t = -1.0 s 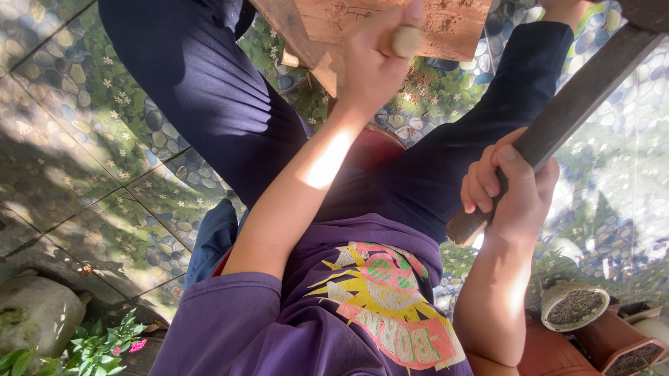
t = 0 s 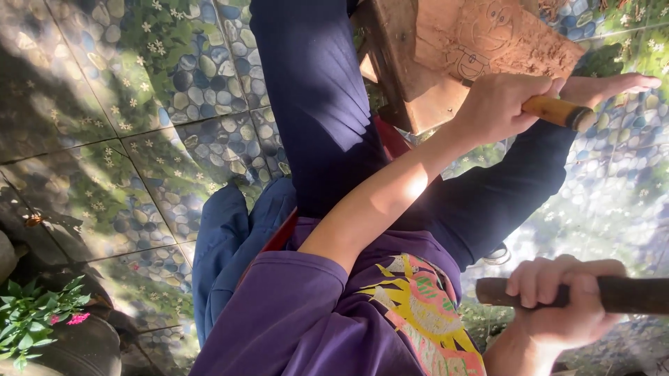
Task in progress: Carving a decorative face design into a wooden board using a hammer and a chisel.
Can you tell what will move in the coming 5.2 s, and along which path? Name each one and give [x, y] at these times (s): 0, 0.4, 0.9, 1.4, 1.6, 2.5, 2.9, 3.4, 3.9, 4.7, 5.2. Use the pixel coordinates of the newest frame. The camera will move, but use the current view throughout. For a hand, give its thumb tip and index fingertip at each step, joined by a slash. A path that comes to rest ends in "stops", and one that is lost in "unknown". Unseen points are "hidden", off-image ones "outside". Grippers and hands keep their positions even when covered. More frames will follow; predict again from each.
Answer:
chisel with yellow wooden handle: [528, 103] [530, 98] [495, 114] [472, 138] [425, 80] [515, 121] [519, 117] [518, 129] [517, 129] [451, 62] [483, 176]
claw hammer with dark wooden handle: [627, 296] [621, 260] [646, 231] [660, 170] [653, 175] [622, 207] [623, 268] [578, 232] [612, 266] [643, 215] [647, 227]
left hand: [549, 95]/[532, 104] [542, 103]/[543, 100] [532, 103]/[496, 121] [500, 122]/[469, 133] [458, 53]/[432, 90] [548, 104]/[509, 122] [554, 105]/[517, 121] [545, 108]/[513, 126] [540, 109]/[516, 128] [486, 38]/[459, 79] [516, 163]/[483, 169]
right hand: [560, 268]/[564, 275] [549, 247]/[552, 263] [600, 227]/[594, 240] [594, 187]/[579, 200] [593, 186]/[582, 201] [548, 222]/[537, 231] [538, 256]/[534, 270] [509, 241]/[507, 265] [536, 249]/[533, 258] [567, 211]/[564, 222] [584, 216]/[581, 226]

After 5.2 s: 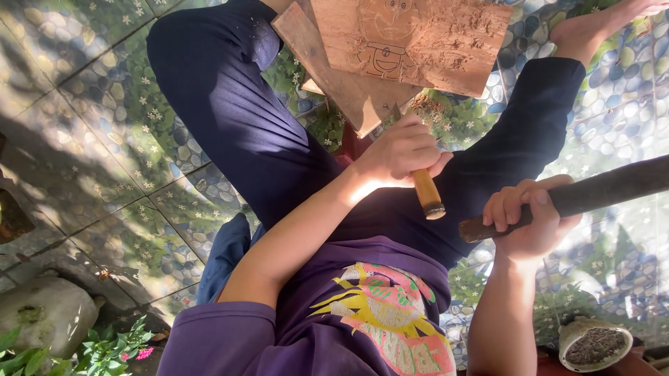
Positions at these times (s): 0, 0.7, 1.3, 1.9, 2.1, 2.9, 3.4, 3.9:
chisel with yellow wooden handle: [418, 170] [411, 142] [375, 116] [341, 80] [343, 83] [381, 36] [405, 11] hidden
claw hammer with dark wooden handle: [601, 190] [600, 198] [599, 197] [609, 189] [609, 190] [586, 156] [579, 96] [590, 43]
left hand: [448, 150]/[417, 163] [445, 126]/[415, 134] [388, 113]/[380, 124] [357, 47]/[353, 89] [359, 49]/[356, 90] [411, 19]/[391, 57] outside/[422, 22] outside/[406, 19]
right hand: [532, 191]/[532, 202] [541, 198]/[534, 210] [535, 198]/[528, 210] [533, 194]/[528, 205] [532, 194]/[529, 206] [511, 193]/[511, 213] [531, 141]/[511, 180] [542, 86]/[519, 124]

